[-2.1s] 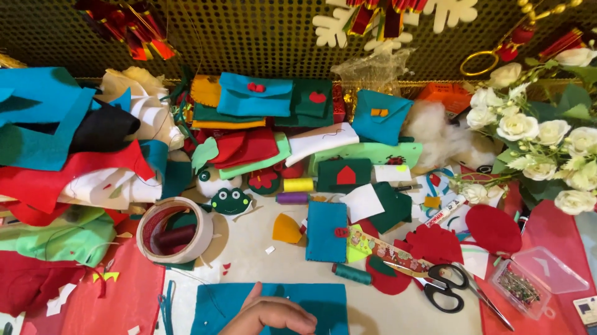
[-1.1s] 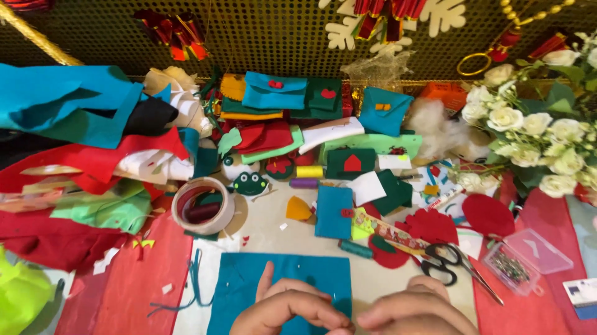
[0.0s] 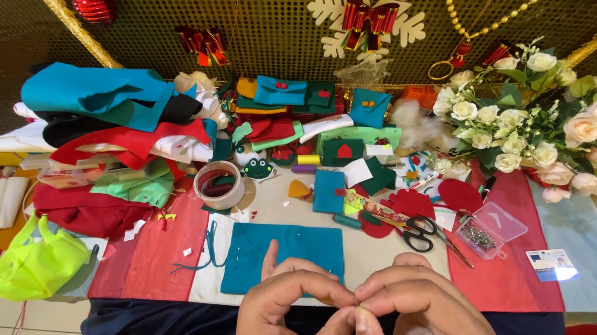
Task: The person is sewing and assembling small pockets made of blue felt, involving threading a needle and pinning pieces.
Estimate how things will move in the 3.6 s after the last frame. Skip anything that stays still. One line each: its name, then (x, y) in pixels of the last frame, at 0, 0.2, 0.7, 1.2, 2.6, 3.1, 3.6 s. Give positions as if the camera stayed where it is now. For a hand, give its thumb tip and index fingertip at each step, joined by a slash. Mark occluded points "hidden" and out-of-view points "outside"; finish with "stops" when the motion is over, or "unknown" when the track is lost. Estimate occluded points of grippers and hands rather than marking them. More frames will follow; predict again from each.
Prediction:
sewing needle with thread: (358, 303) (358, 303) (362, 307) (362, 307) (337, 274) (250, 200) (236, 191)
left hand: (353, 317)/(342, 310) (353, 317)/(342, 310) (354, 320)/(344, 310) (356, 319)/(343, 311) (325, 292)/(326, 275) (253, 214)/(246, 193) (226, 196)/(221, 178)
right hand: (355, 311)/(374, 307) (355, 310)/(373, 306) (365, 312)/(383, 303) (362, 315)/(377, 306) (384, 241)/(379, 240) (377, 216)/(365, 215) (357, 232)/(350, 232)

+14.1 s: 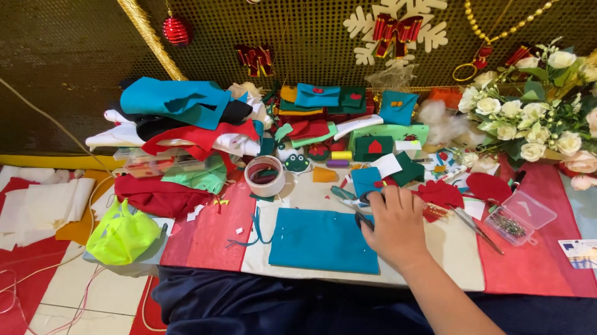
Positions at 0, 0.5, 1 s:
black-handled scissors: (360, 215) (366, 203) (411, 200)
right hand: (364, 219)/(372, 198) (368, 208)/(369, 195) (427, 210)/(432, 208)

